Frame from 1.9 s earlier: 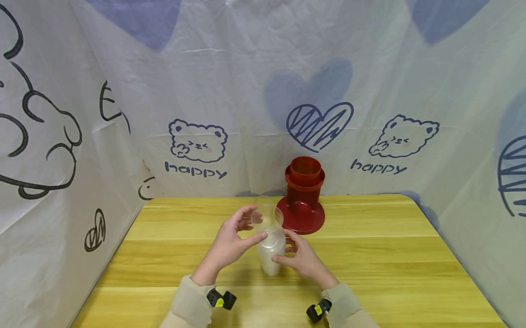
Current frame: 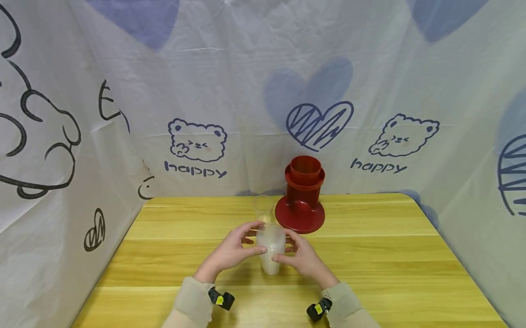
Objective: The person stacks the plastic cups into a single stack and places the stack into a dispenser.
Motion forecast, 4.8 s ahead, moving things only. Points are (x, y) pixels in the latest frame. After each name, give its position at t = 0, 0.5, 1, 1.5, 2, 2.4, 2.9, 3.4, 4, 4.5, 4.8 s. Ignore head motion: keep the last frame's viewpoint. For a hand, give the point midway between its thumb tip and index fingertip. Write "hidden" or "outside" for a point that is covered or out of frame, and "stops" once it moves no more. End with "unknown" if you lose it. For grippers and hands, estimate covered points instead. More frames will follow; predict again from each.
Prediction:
left hand: (264, 232) (264, 232) (265, 233) (266, 233) (253, 220) (252, 217) (255, 212) stops

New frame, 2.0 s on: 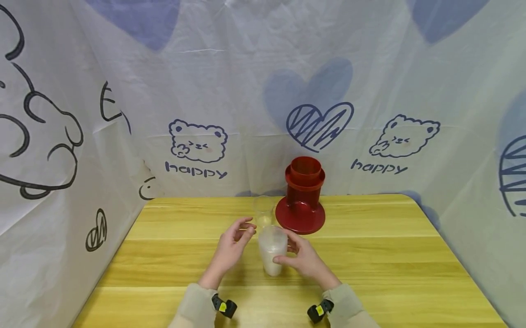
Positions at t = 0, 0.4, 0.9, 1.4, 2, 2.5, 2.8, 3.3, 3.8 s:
clear plastic cup: (264, 211) (264, 211) (264, 211) (264, 211) (262, 211) (259, 212) (255, 214) (253, 218) (253, 219)
left hand: (253, 220) (252, 218) (256, 213) (259, 210) (259, 213) (258, 215) (256, 213) stops

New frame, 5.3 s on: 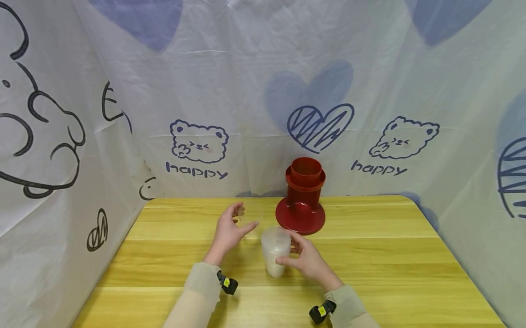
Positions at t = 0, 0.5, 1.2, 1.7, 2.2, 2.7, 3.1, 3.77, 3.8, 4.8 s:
clear plastic cup: (248, 220) (249, 214) (250, 207) (256, 207) (264, 213) (270, 222) (273, 226) (276, 234) (276, 235) (276, 244)
left hand: (250, 210) (248, 203) (249, 198) (252, 198) (258, 205) (264, 211) (268, 216) (270, 222) (269, 223) (270, 233)

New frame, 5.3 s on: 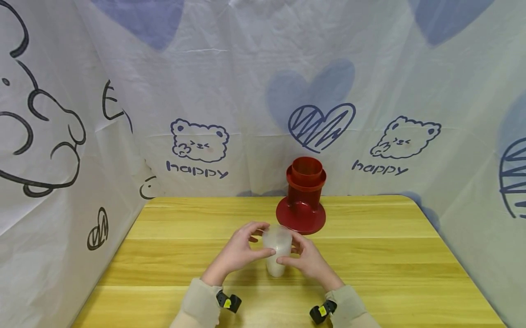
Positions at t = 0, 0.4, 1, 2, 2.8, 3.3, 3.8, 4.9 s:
stack of translucent plastic cups: (277, 250) (277, 249) (277, 250) (277, 250) (279, 248) (286, 237) (292, 219) (297, 182)
left hand: (271, 234) (270, 234) (270, 234) (265, 238) (269, 237) (277, 226) (283, 209) (285, 174)
right hand: (275, 238) (275, 238) (276, 238) (280, 239) (283, 237) (291, 225) (296, 207) (300, 170)

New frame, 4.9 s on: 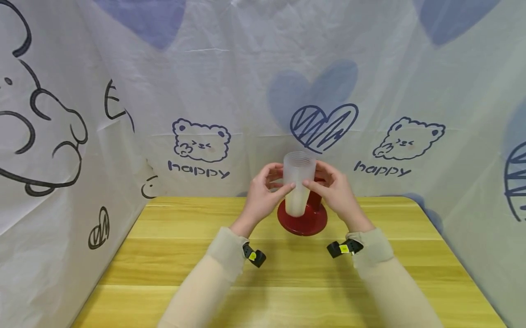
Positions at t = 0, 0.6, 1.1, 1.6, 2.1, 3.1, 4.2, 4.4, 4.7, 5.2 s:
stack of translucent plastic cups: (298, 183) (300, 170) (305, 153) (311, 144) (311, 145) (308, 159) (308, 169) (308, 170) (307, 172) (307, 175)
left hand: (286, 175) (288, 163) (294, 145) (298, 138) (299, 141) (297, 160) (299, 163) (300, 163) (300, 164) (301, 167)
right hand: (301, 171) (303, 158) (309, 141) (314, 133) (314, 134) (311, 153) (314, 156) (315, 155) (313, 157) (313, 160)

